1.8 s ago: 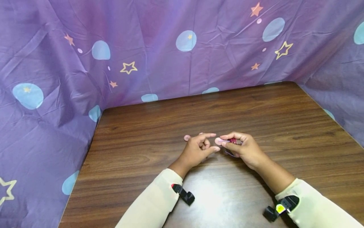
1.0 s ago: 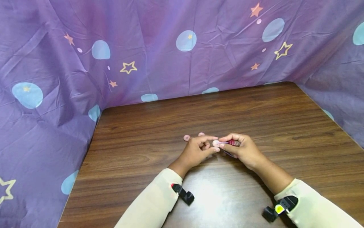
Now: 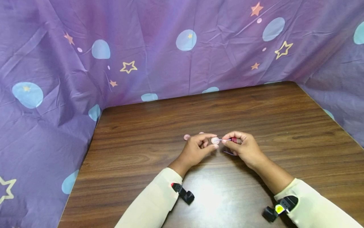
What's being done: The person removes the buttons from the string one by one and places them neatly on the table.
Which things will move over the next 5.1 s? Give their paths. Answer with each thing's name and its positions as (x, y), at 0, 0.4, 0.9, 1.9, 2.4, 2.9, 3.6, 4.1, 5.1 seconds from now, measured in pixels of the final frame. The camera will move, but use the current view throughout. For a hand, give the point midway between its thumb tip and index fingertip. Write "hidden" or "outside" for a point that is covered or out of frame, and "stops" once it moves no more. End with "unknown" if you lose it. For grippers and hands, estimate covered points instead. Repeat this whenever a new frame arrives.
light pink button: (215, 141) (214, 139) (212, 137) (210, 136) (212, 136) (213, 134) (215, 132) stops
purple string with threaded buttons: (234, 140) (235, 139) (236, 139) (241, 136) (241, 135) (241, 135) (243, 134) (244, 134) (249, 130)
left hand: (221, 141) (219, 139) (218, 137) (216, 136) (218, 136) (219, 133) stops
right hand: (226, 141) (227, 140) (228, 139) (232, 135) (232, 134) (232, 134) (233, 133) (235, 132) (246, 125)

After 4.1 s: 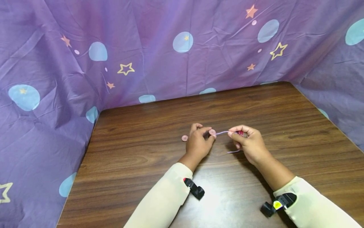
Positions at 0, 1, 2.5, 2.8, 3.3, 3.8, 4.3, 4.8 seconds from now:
left hand: (218, 132) (218, 131) (218, 131) (218, 131) (219, 131) (219, 132) (217, 132) (207, 136)
right hand: (232, 132) (243, 125) (241, 125) (241, 125) (241, 124) (238, 125) (236, 126) (234, 130)

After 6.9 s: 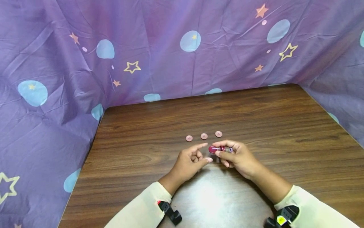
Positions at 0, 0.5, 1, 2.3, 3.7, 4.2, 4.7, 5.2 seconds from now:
dark magenta button: (212, 149) (210, 153) (209, 154) (209, 153) (207, 153) (201, 152) (196, 150) (192, 148)
left hand: (213, 150) (214, 152) (216, 154) (215, 154) (212, 152) (208, 152) (202, 150) (199, 147)

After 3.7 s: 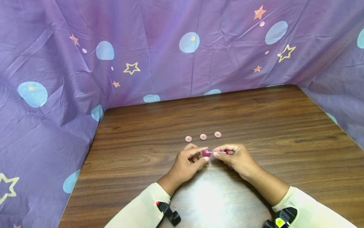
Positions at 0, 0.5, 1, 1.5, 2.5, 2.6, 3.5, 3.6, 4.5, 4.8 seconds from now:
dark magenta button: (206, 153) (201, 153) (195, 151) (192, 148) stops
purple string with threaded buttons: (227, 152) (228, 151) (228, 150) (229, 149) (228, 149) (228, 149) (226, 145) (226, 144) (223, 143) (223, 143)
left hand: (212, 153) (207, 152) (201, 150) (198, 148) stops
right hand: (217, 152) (218, 151) (218, 150) (220, 149) (220, 149) (220, 149) (227, 145) (227, 143) (225, 141) (225, 141)

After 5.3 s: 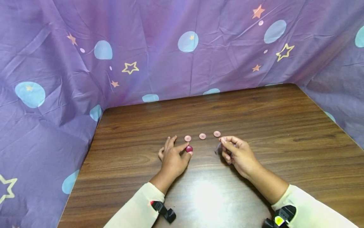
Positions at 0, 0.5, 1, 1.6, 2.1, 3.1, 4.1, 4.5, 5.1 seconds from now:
dark magenta button: hidden hidden (220, 142) (216, 143) (215, 144) (211, 148) (206, 155) stops
purple string with threaded buttons: (222, 142) (226, 143) (229, 145) (228, 145) (227, 146) (225, 149) (220, 154) stops
left hand: (196, 148) (195, 148) (195, 148) (193, 145) (195, 143) (205, 149) (210, 155) stops
right hand: (224, 141) (224, 141) (223, 143) (221, 142) (219, 143) (217, 147) (213, 155) stops

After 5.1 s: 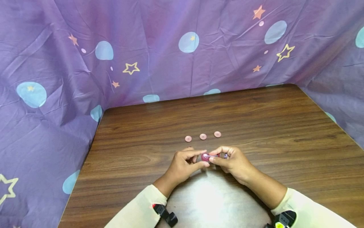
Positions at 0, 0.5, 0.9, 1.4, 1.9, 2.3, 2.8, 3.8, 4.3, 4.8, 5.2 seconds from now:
dark magenta button: (205, 157) (204, 157) (203, 156) (202, 155) (201, 154) (201, 153) (199, 151) (196, 147) (195, 147) (197, 147) (200, 148)
purple string with threaded buttons: (221, 156) (221, 155) (223, 154) (226, 151) (229, 147) (231, 147) (232, 146) (234, 145) (237, 145) (242, 143) (243, 144)
left hand: (212, 158) (211, 158) (210, 156) (209, 155) (208, 154) (208, 153) (206, 151) (203, 147) (203, 147) (204, 146) (207, 146)
right hand: (213, 157) (213, 158) (215, 156) (218, 153) (222, 149) (223, 148) (224, 148) (226, 146) (228, 145) (233, 143) (233, 143)

